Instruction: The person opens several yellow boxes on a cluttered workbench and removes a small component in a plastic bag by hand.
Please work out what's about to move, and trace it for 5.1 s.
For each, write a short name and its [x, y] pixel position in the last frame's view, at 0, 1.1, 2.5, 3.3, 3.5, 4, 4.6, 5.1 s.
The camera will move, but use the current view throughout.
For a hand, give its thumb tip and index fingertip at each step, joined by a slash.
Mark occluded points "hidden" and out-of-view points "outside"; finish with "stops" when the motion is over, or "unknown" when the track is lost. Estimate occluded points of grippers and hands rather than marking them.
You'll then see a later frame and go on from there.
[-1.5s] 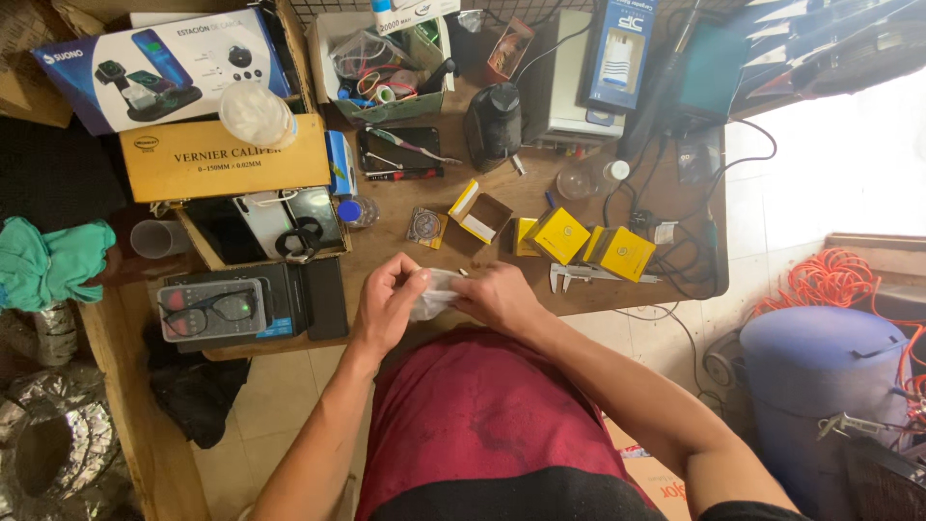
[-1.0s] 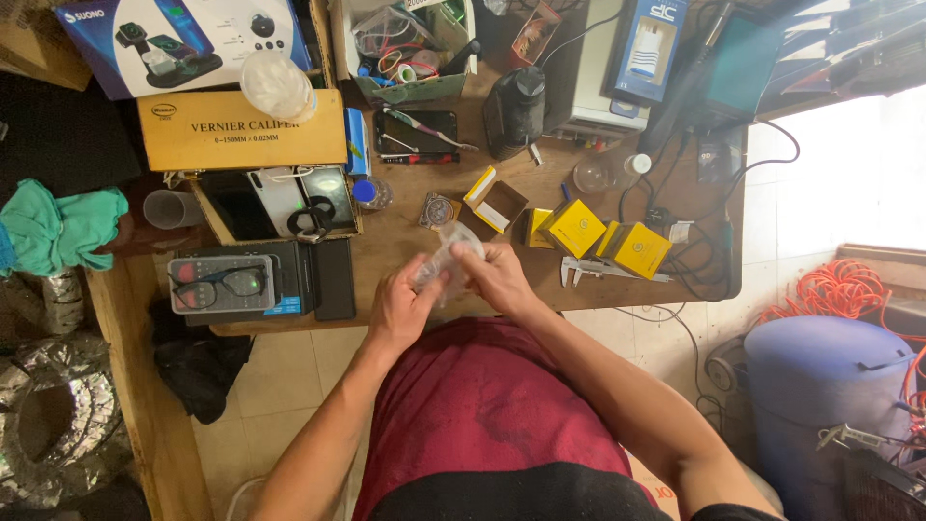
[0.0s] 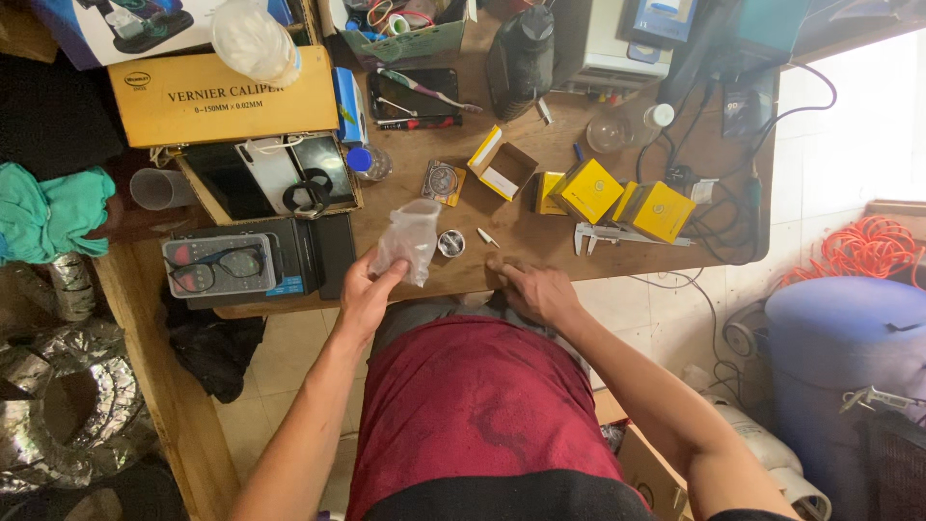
clear plastic bag: [408, 240] [444, 259] [439, 200] [414, 280] [433, 295] [447, 301] [415, 284] [439, 267]
left hand: [411, 264]/[405, 256] [435, 252]/[441, 265] [423, 320]/[441, 231] [358, 273]/[395, 286] [423, 295]/[418, 290] [416, 317]/[406, 286] [414, 301]/[395, 261] [447, 292]/[430, 246]
right hand: [504, 288]/[493, 264] [433, 283]/[445, 285] [429, 274]/[438, 188] [414, 310]/[408, 281] [421, 339]/[412, 273] [518, 265]/[505, 221] [527, 263]/[515, 247] [454, 309]/[459, 295]

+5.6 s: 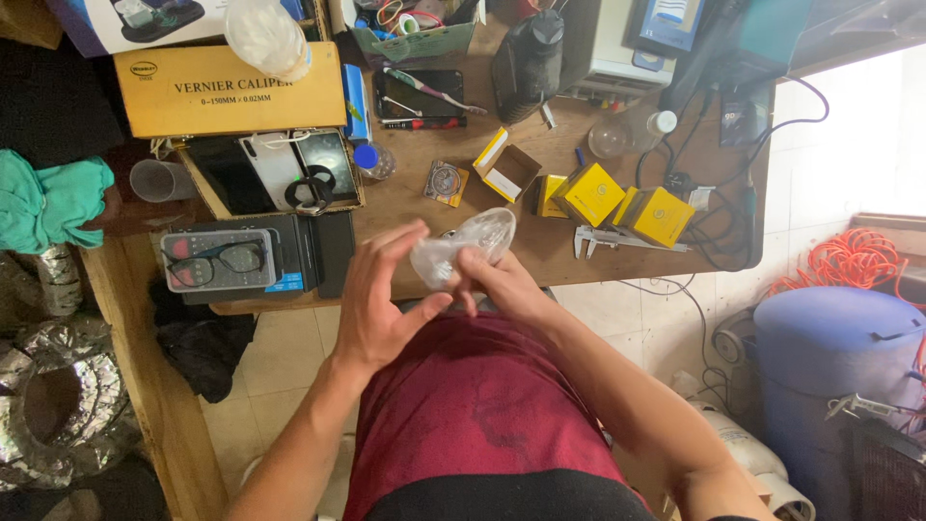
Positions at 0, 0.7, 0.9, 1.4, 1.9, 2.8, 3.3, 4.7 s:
clear plastic bag: [463, 247] [440, 264] [435, 256] [417, 240] [415, 247] [439, 255] [455, 255] [515, 274]
left hand: [454, 295]/[419, 242] [393, 243]/[389, 253] [382, 243]/[382, 253] [359, 238]/[365, 245] [362, 244]/[366, 251] [428, 249]/[419, 245] [425, 229]/[446, 242] [493, 301]/[492, 252]
right hand: [459, 262]/[458, 288] [461, 294]/[466, 299] [489, 269]/[492, 269] [511, 290]/[494, 261] [517, 266]/[505, 236] [438, 279]/[424, 228] [425, 295]/[428, 272] [530, 267]/[535, 263]

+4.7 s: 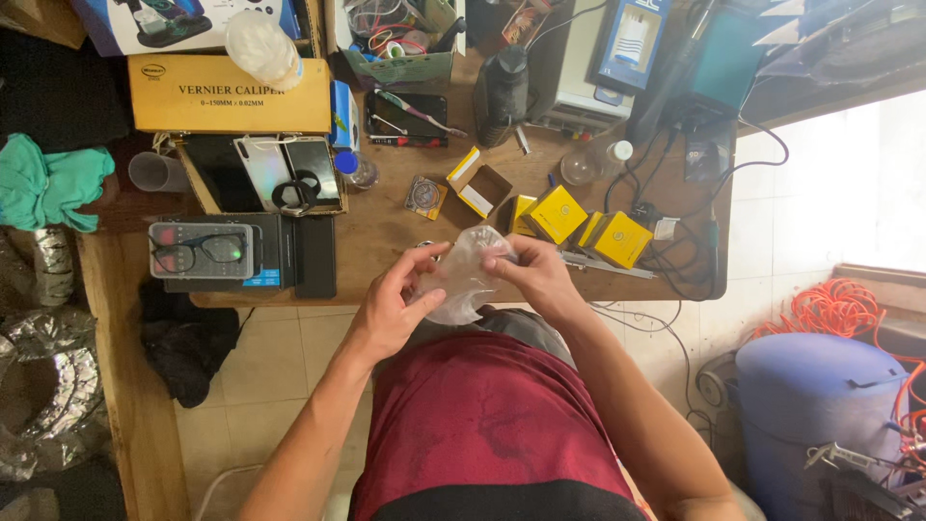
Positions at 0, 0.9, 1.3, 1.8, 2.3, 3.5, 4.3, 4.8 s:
clear plastic bag: [466, 272] [509, 228] [464, 241] [381, 268] [364, 262] [379, 247] [389, 253] [393, 247]
small metal piston: hidden [426, 253] [426, 253] [426, 253] [426, 253] [417, 244] [391, 255] [391, 247]
left hand: [445, 296]/[446, 250] [494, 247]/[489, 193] [450, 279]/[457, 227] [363, 276]/[371, 226] [342, 260]/[329, 264] [362, 245]/[355, 240] [377, 242]/[378, 238] [368, 240]/[370, 236]
right hand: [480, 266]/[486, 263] [498, 346]/[464, 258] [486, 293]/[460, 220] [394, 272]/[397, 268] [390, 265]/[397, 260] [408, 254]/[425, 244] [404, 248]/[404, 239] [428, 260]/[433, 258]

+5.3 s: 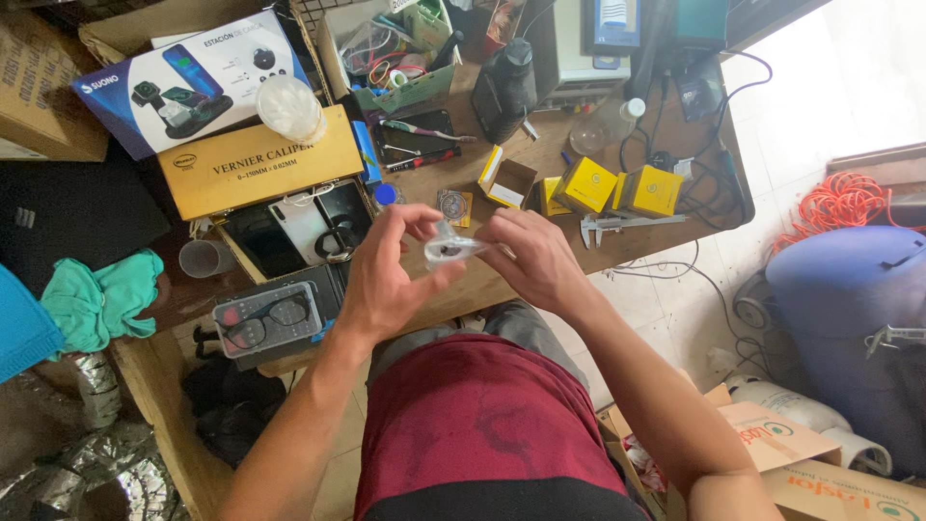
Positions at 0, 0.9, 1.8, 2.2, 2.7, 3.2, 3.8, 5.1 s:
clear plastic bag: [451, 246] [481, 209] [488, 272] [495, 287] [475, 297] [470, 285] [505, 293] [587, 252]
small metal piston: [450, 250] [474, 194] [484, 302] [499, 306] [476, 300] [469, 297] [506, 297] [591, 259]
left hand: [462, 263]/[440, 222] [453, 239]/[449, 236] [483, 282]/[472, 270] [476, 274]/[471, 299] [460, 264]/[463, 286] [456, 272]/[459, 271] [496, 260]/[482, 233] [564, 232]/[560, 219]
right hand: [472, 247]/[487, 249] [523, 231]/[528, 231] [491, 255]/[490, 270] [506, 258]/[509, 277] [490, 247]/[488, 262] [479, 259]/[482, 247] [498, 264]/[497, 259] [596, 291]/[579, 200]

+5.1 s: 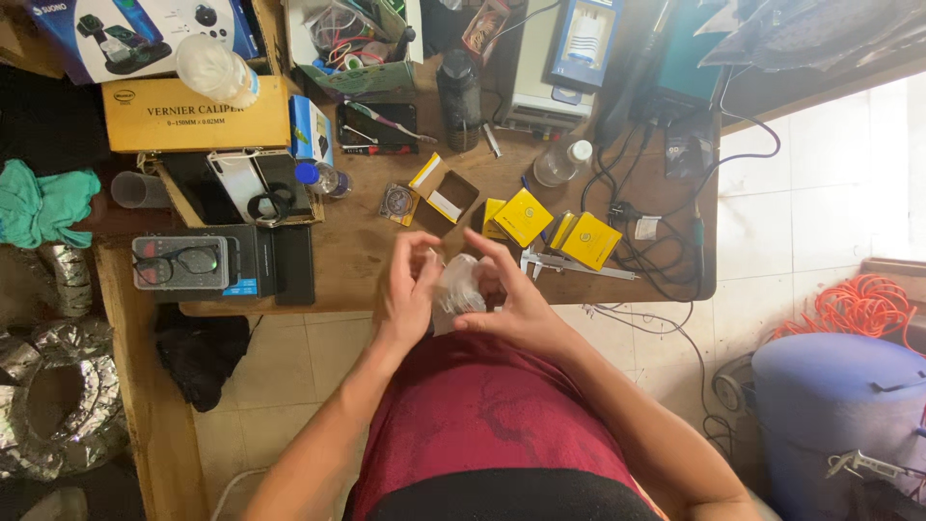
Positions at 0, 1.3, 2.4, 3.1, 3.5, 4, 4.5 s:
clear plastic bag: [459, 285] [466, 248] [446, 194] [443, 193] [430, 196] hidden hidden
small metal piston: [460, 294] [466, 250] [447, 194] [444, 194] [432, 196] hidden hidden
left hand: [440, 260]/[444, 245] [475, 265]/[463, 219] [417, 190]/[424, 185] [417, 214]/[421, 188] [418, 210]/[417, 202] [422, 213]/[428, 195] [416, 206]/[426, 199]
right hand: [452, 327]/[468, 230] [473, 240]/[459, 223] [450, 195]/[473, 192] [451, 193]/[474, 191] [431, 202]/[457, 207] [429, 220]/[442, 213] [428, 237]/[440, 223]

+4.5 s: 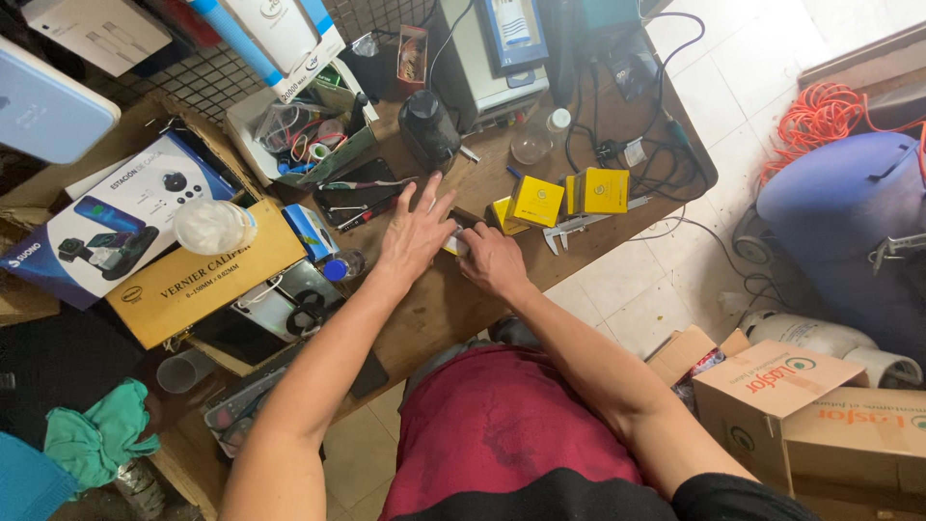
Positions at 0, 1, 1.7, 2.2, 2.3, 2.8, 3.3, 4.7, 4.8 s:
open yellow cardboard box: [459, 232] [459, 233] [454, 233] [450, 237] [452, 235] [452, 235] [447, 241] [437, 241] [438, 241]
yellow packet of piston rings: hidden hidden [418, 255] [420, 280] [429, 275] [468, 244] [457, 247] [438, 247] [438, 247]
left hand: [440, 241]/[446, 230] [430, 242]/[440, 229] [416, 275]/[402, 245] [415, 283]/[402, 273] [419, 278]/[410, 266] [452, 240]/[447, 232] [461, 265]/[447, 253] [431, 266]/[424, 245] [428, 261]/[408, 237]
right hand: [462, 262]/[466, 243] [470, 274]/[455, 236] [464, 268]/[461, 257] [461, 272]/[461, 263] [460, 278]/[460, 264] [482, 241]/[480, 256] [468, 245]/[484, 261] [466, 256]/[454, 249] [464, 258]/[453, 251]

